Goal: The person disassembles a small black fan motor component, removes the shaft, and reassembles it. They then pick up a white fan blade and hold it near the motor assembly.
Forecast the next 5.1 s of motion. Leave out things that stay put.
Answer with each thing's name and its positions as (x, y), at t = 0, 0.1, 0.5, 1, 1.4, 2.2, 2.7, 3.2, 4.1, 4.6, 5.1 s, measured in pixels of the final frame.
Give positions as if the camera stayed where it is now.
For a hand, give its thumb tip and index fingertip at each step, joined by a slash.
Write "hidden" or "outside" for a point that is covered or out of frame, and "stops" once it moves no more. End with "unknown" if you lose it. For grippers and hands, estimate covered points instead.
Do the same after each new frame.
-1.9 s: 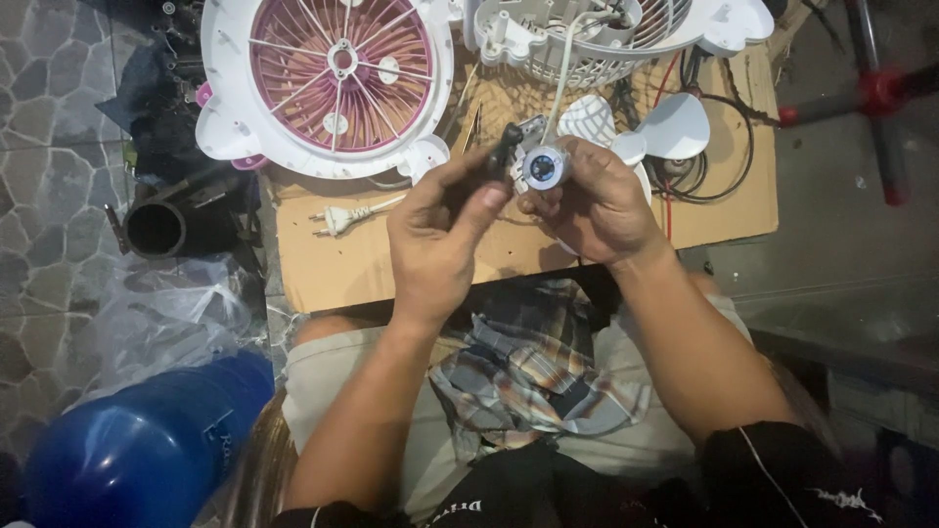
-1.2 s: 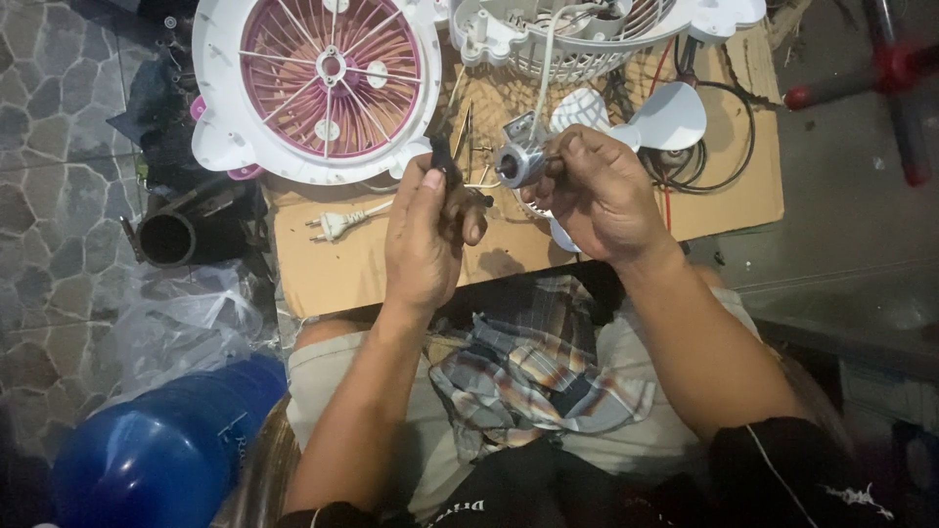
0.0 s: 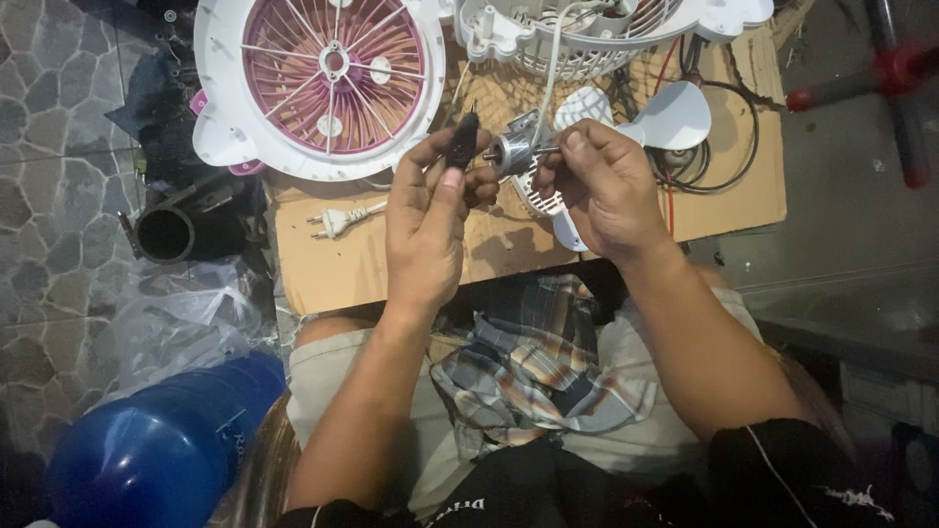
black motor bearing bracket: (462, 144) (464, 142) (473, 143) (478, 140) (490, 156) (520, 193) (519, 190) (508, 186) stops
left hand: (456, 176)/(455, 131) (457, 174)/(445, 139) (463, 170)/(448, 153) (481, 180)/(460, 163) (479, 188)/(457, 158) (512, 216)/(504, 174) (518, 217)/(504, 171) (509, 208)/(491, 166) stops
right hand: (570, 135)/(554, 160) (569, 135)/(555, 160) (564, 138)/(552, 163) (565, 142)/(551, 161) (563, 149)/(545, 158) (552, 163)/(544, 190) (544, 172)/(532, 195) (545, 168)/(521, 177) (552, 168)/(530, 185) (550, 173)/(525, 179) (549, 170)/(529, 188)

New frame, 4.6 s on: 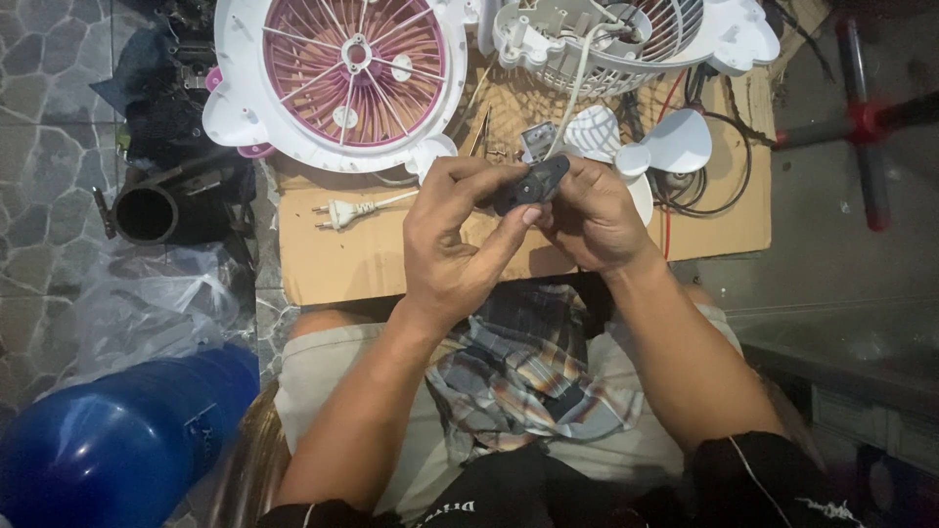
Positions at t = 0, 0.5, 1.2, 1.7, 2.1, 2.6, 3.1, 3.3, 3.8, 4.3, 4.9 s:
silver motor rotor with shaft: hidden hidden hidden hidden hidden hidden (540, 178) (530, 173) (515, 163) (570, 141) (573, 158)
black motor bearing bracket: (533, 185) (533, 186) (533, 186) (534, 185) (535, 186) (534, 185) (523, 167) (493, 148) (479, 133) (465, 138) (495, 163)
left hand: (533, 204)/(525, 162) (534, 205)/(523, 162) (534, 206)/(522, 161) (532, 208)/(521, 162) (533, 208)/(525, 161) (531, 207)/(519, 163) (512, 191)/(502, 152) (483, 178)/(476, 140) (474, 163)/(463, 128) (450, 148)/(458, 137) (487, 180)/(488, 155)
right hand: (559, 178)/(534, 182) (559, 174)/(538, 191) (562, 171)/(543, 191) (564, 169)/(543, 196) (564, 167)/(545, 200) (563, 168)/(542, 199) (563, 171)/(541, 186) (563, 172)/(543, 174) (534, 199)/(534, 175) (579, 159)/(541, 124) (556, 183)/(570, 131)

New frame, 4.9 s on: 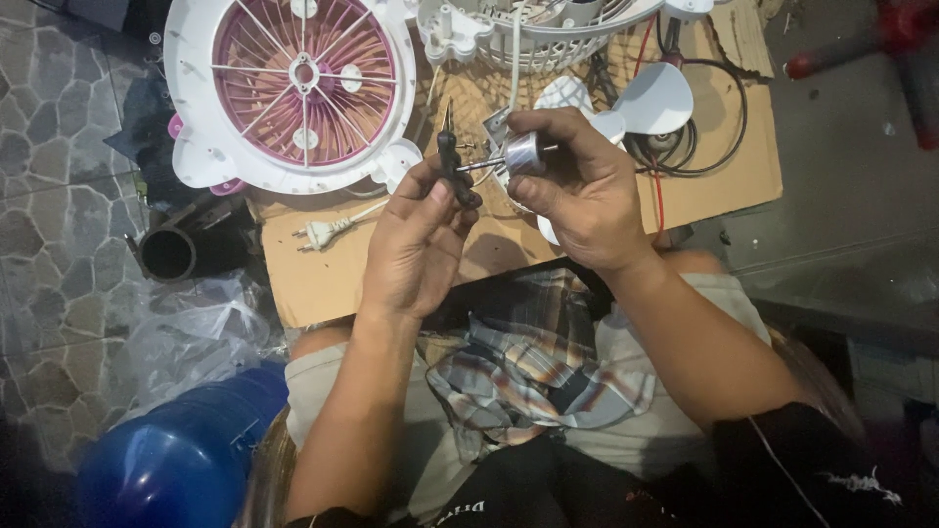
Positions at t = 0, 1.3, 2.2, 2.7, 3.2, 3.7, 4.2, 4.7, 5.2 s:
silver motor rotor with shaft: (522, 154) (491, 171) hidden hidden hidden (489, 178) (496, 180) (488, 185) (559, 138)
black motor bearing bracket: (453, 169) (463, 164) (481, 172) (478, 170) (476, 171) (465, 160) (464, 172) (439, 176) (461, 232)
left hand: (445, 189)/(446, 161) (457, 191)/(442, 159) (483, 204)/(465, 162) (478, 200)/(460, 161) (472, 198)/(457, 159) (450, 189)/(448, 156) (475, 204)/(461, 156) (433, 195)/(442, 167) (461, 239)/(464, 230)
right hand: (509, 184)/(516, 126) (492, 201)/(493, 145) (508, 182)/(467, 172) (506, 182)/(469, 164) (508, 186)/(475, 168) (501, 182)/(483, 165) (491, 205)/(496, 154) (491, 211)/(494, 167) (560, 156)/(563, 126)

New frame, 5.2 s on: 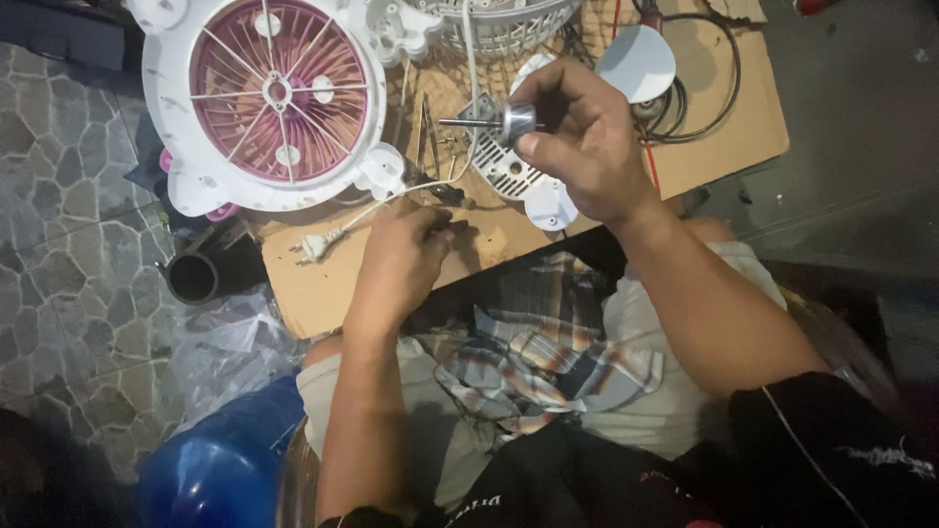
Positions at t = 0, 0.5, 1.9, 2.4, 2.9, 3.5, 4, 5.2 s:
silver motor rotor with shaft: (518, 123) (507, 138) (459, 172) (457, 178) (461, 177) (464, 177) (463, 175) (471, 172)
black motor bearing bracket: (446, 194) (452, 201) (421, 172) (431, 177) (435, 176) (438, 177) (437, 177) (431, 173)
left hand: (447, 234)/(451, 225) (438, 211)/(443, 181) (421, 196)/(412, 156) (438, 197)/(424, 162) (448, 200)/(430, 163) (453, 201)/(434, 165) (450, 202)/(429, 165) (433, 196)/(415, 160)
right hand: (521, 141)/(521, 109) (508, 153)/(510, 124) (461, 197)/(455, 142) (461, 199)/(453, 149) (466, 183)/(453, 157) (471, 183)/(455, 167) (465, 186)/(454, 159) (483, 170)/(471, 163)

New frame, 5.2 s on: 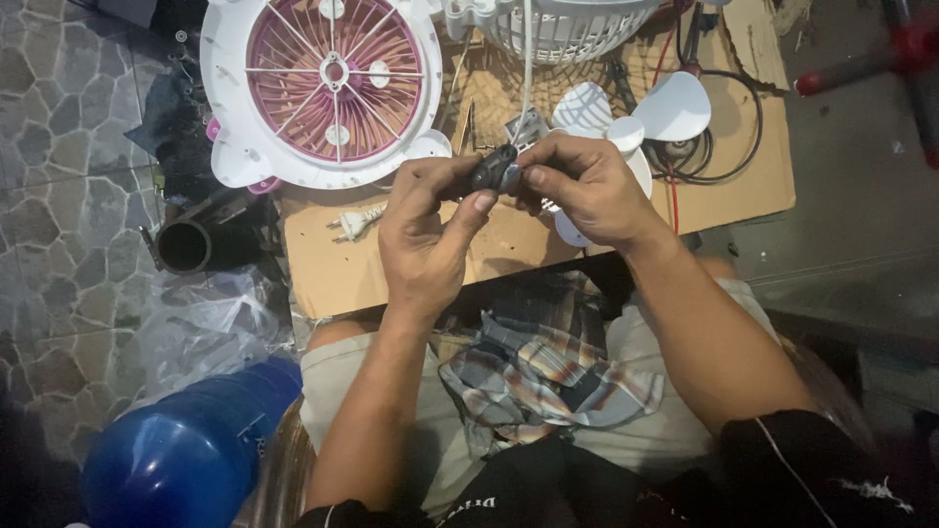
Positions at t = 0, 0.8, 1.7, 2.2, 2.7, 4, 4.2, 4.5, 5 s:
left hand: (485, 191)/(472, 155) (501, 198)/(488, 161) stops
right hand: (523, 177)/(511, 170) (507, 197)/(497, 152) (509, 194)/(498, 145) (512, 195)/(498, 151) (510, 197)/(498, 151) (517, 194)/(501, 150) stops

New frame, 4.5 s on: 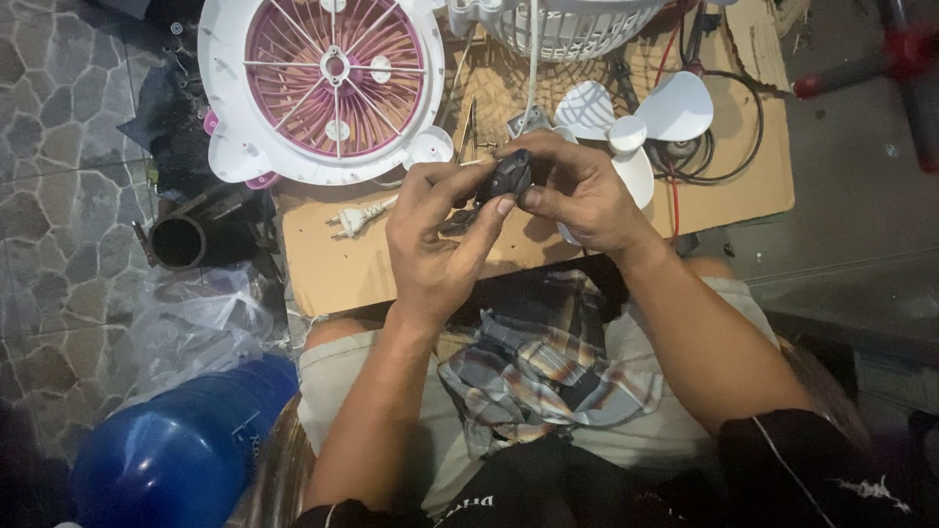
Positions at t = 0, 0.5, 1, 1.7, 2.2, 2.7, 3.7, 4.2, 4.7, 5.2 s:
silver motor rotor with shaft: hidden hidden hidden (523, 180) (524, 178) (523, 181) (524, 184) (523, 184) (523, 186) (551, 150)
black motor bearing bracket: (506, 176) (505, 178) (507, 179) (504, 177) (503, 175) (503, 178) (505, 180) (504, 180) (502, 182) (437, 157)
left hand: (504, 195)/(491, 160) (504, 194)/(492, 159) (508, 198)/(495, 165) (501, 197)/(491, 165) (503, 197)/(491, 165) (503, 197)/(493, 159) (506, 200)/(493, 166) (503, 199)/(493, 165) (505, 203)/(491, 167) (439, 174)/(428, 154)
right hand: (521, 195)/(508, 147) (520, 194)/(506, 149) (521, 194)/(508, 152) (525, 193)/(515, 148) (525, 193)/(515, 150) (524, 194)/(511, 150) (526, 192)/(510, 158) (525, 196)/(510, 159) (527, 200)/(514, 159) (565, 161)/(555, 137)

